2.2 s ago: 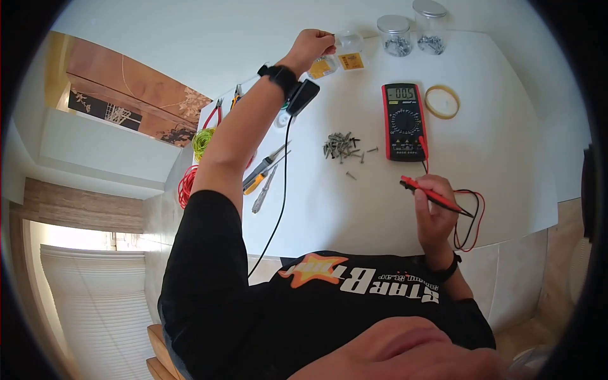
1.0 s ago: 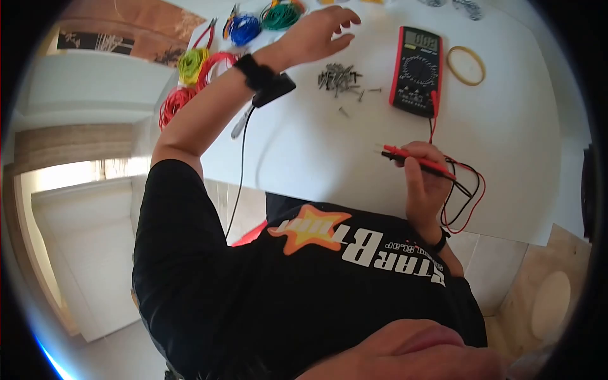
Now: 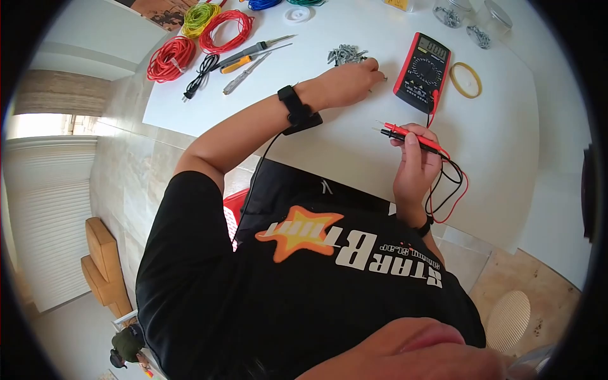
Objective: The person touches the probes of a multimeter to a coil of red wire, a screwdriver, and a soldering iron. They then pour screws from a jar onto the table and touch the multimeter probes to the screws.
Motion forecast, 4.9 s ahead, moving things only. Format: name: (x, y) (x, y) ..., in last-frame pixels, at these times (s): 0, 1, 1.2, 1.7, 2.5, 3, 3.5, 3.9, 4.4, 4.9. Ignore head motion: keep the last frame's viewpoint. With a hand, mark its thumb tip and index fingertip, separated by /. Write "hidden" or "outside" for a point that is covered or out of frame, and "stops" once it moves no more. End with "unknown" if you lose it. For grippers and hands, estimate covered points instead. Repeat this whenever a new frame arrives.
red and black multimeter probes: (416, 140) (401, 132) (398, 129) (394, 123) (404, 126) (408, 127) (402, 126) (397, 126) (393, 127) (392, 125)
silver screw: (370, 91) (348, 110) (348, 111) (344, 112) (351, 114) stops
silver screw: (384, 79) (362, 114) (363, 114) (363, 114) (361, 108) (359, 105) (359, 108) (358, 107) (356, 105) (350, 97)
left hand: (366, 88)/(379, 77) (344, 116)/(351, 99) (344, 117)/(349, 104) (336, 110)/(340, 105) (349, 121)/(356, 114) (350, 115)/(365, 100) (353, 108)/(356, 104) (354, 109)/(358, 105) (351, 108)/(355, 103) (343, 112)/(343, 100)
right hand: (411, 135)/(410, 127) (395, 127)/(396, 121) (391, 124)/(391, 118) (386, 119)/(388, 113) (401, 122)/(402, 115) (406, 124)/(406, 117) (397, 122)/(399, 114) (389, 124)/(391, 115) (383, 123)/(384, 115) (383, 123)/(385, 114)

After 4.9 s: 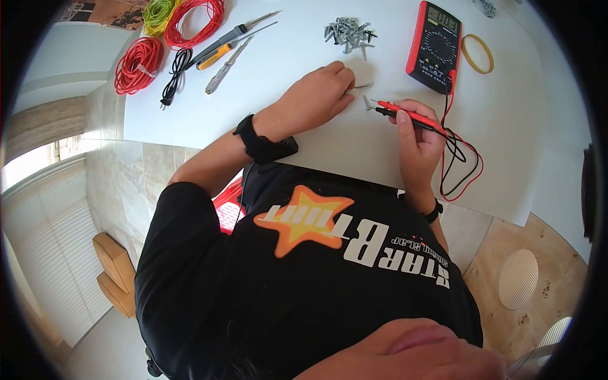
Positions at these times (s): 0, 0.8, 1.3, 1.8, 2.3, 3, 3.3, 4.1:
red and black multimeter probes: (410, 116) (403, 121) (420, 120) (416, 122) (413, 121) (414, 122) (416, 122) (424, 129)
silver screw: (367, 103) (362, 105) (366, 103) (371, 100) (369, 104) (342, 82) hidden hidden
silver screw: (361, 86) (339, 73) (339, 73) (339, 73) (339, 73) hidden hidden hidden
left hand: (350, 99)/(349, 85) (356, 109)/(359, 99) (360, 108)/(366, 96) (370, 106)/(370, 97) (368, 110)/(368, 101) (334, 82)/(337, 70) (343, 64)/(349, 68) unknown
right hand: (400, 113)/(401, 103) (393, 120)/(393, 108) (414, 116)/(414, 107) (408, 118)/(409, 109) (405, 118)/(405, 108) (408, 119)/(408, 109) (408, 119)/(409, 110) (409, 123)/(408, 117)

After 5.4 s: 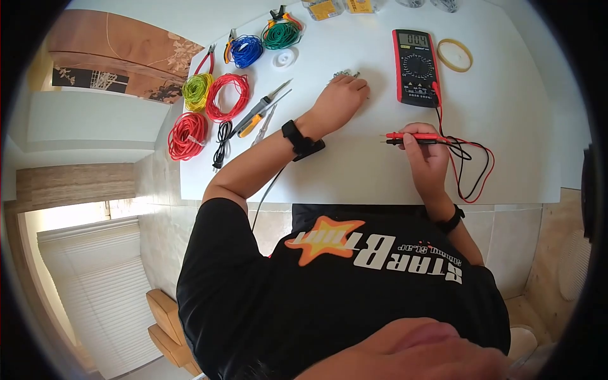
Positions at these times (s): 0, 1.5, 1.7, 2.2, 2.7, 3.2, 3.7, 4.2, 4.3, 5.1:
red and black multimeter probes: (417, 139) (416, 135) (415, 134) (410, 134) (406, 135) (407, 136) (408, 137) (407, 137) (407, 137) (402, 137)
left hand: (358, 98)/(365, 91) (371, 125)/(381, 113) (374, 128)/(383, 113) (372, 125)/(384, 110) (376, 128)/(387, 116) (375, 127)/(387, 118) (369, 130)/(385, 114) (370, 131)/(385, 114) (370, 131)/(385, 114) (374, 133)/(390, 116)

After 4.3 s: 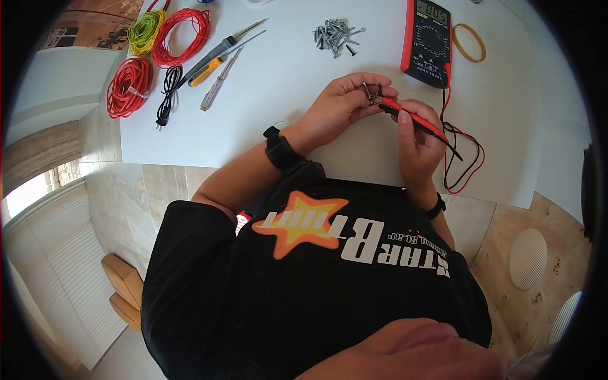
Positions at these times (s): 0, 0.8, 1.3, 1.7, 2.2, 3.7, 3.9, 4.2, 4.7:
red and black multimeter probes: (414, 118) (409, 118) (410, 117) (418, 119) (405, 130) (409, 125) stops
left hand: (367, 99)/(388, 83) (372, 102)/(394, 87) (372, 102)/(394, 87) (372, 98)/(391, 82) (364, 81)/(373, 75) (363, 73)/(371, 66) (363, 72)/(372, 67) (362, 71)/(374, 76) (361, 68)/(376, 75)
right hand: (402, 115)/(403, 103) (399, 117)/(400, 102) (399, 115)/(400, 101) (405, 117)/(409, 103) (392, 124)/(393, 111) (396, 122)/(400, 109) stops

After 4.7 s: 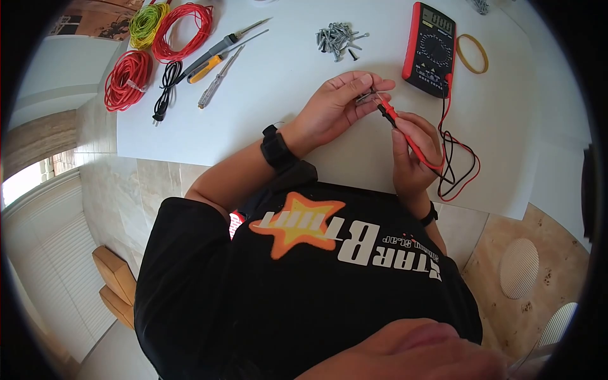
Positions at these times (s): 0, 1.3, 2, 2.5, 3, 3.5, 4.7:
red and black multimeter probes: (407, 136) (400, 134) (400, 135) (399, 138) (412, 139) (423, 142) (419, 129)
small handful of screws: (367, 94) (363, 95) (365, 95) (367, 95) (364, 33) hidden hidden
left hand: (362, 75)/(378, 82) (364, 85)/(373, 83) (365, 86)/(376, 83) (367, 90)/(378, 87) (368, 14)/(377, 20) unknown
right hand: (393, 132)/(399, 119) (387, 130)/(392, 117) (387, 133)/(393, 118) (383, 133)/(387, 117) (397, 134)/(406, 120) (406, 138)/(415, 126) (404, 120)/(406, 112)

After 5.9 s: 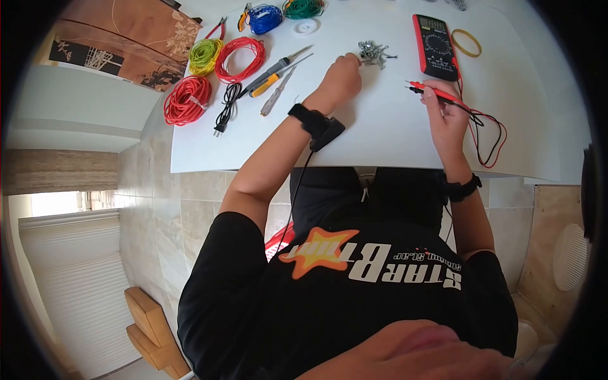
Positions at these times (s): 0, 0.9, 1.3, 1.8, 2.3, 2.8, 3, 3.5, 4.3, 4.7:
red and black multimeter probes: (439, 95) (418, 62) (408, 74) (408, 73) (407, 66) (401, 68) (402, 68) (402, 67) (407, 64) (407, 63)
left hand: (353, 72)/(352, 64) (362, 57)/(370, 60) (365, 59)/(372, 63) (367, 62)/(371, 65) (363, 71)/(375, 60) (367, 76)/(379, 59) (367, 75)/(379, 59) (368, 75)/(381, 60) stops
right hand: (426, 90)/(425, 84) (412, 60)/(406, 52) (400, 75)/(395, 65) (398, 72)/(395, 63) (399, 67)/(394, 59) (394, 69)/(389, 63) (394, 69)/(389, 63) (396, 69)/(391, 62) (402, 64)/(396, 58) (402, 63)/(396, 58)

